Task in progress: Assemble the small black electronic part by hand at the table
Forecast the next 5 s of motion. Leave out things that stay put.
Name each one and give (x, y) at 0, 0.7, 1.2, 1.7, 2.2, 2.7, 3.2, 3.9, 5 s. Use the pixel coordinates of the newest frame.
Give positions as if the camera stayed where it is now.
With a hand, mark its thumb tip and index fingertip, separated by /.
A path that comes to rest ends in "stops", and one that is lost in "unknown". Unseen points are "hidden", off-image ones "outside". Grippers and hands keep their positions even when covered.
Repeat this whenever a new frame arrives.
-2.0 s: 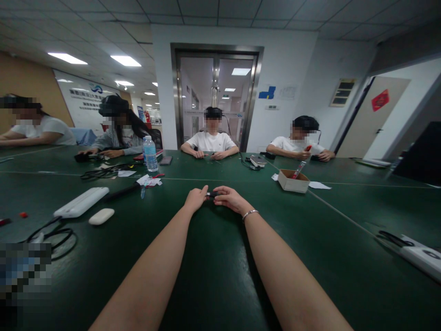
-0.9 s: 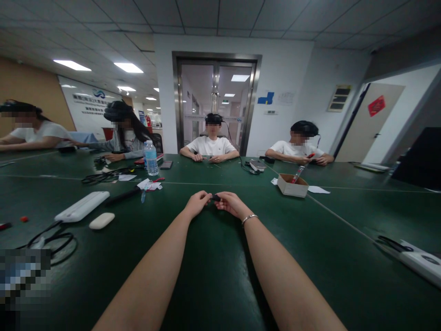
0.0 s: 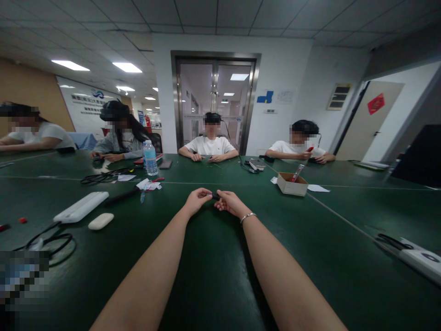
right hand: (217, 191)/(217, 197) (214, 200)/(214, 196) (215, 192)/(218, 197) (215, 194)/(216, 197) stops

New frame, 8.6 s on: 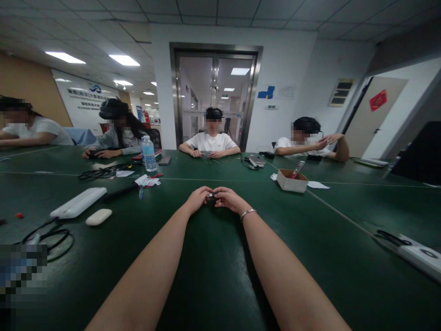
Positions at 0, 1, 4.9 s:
left hand: (209, 193)/(213, 192) (208, 193)/(213, 191) (219, 200)/(214, 204)

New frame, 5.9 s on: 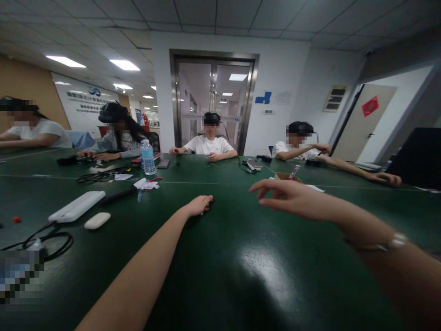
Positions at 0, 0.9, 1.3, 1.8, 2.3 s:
left hand: (213, 195)/(213, 202) (206, 196)/(205, 197) (208, 200)/(205, 196) (206, 197)/(204, 198) (205, 196)/(203, 199)
right hand: (268, 203)/(257, 192) (209, 205)/(209, 198) (213, 200)/(211, 192) stops

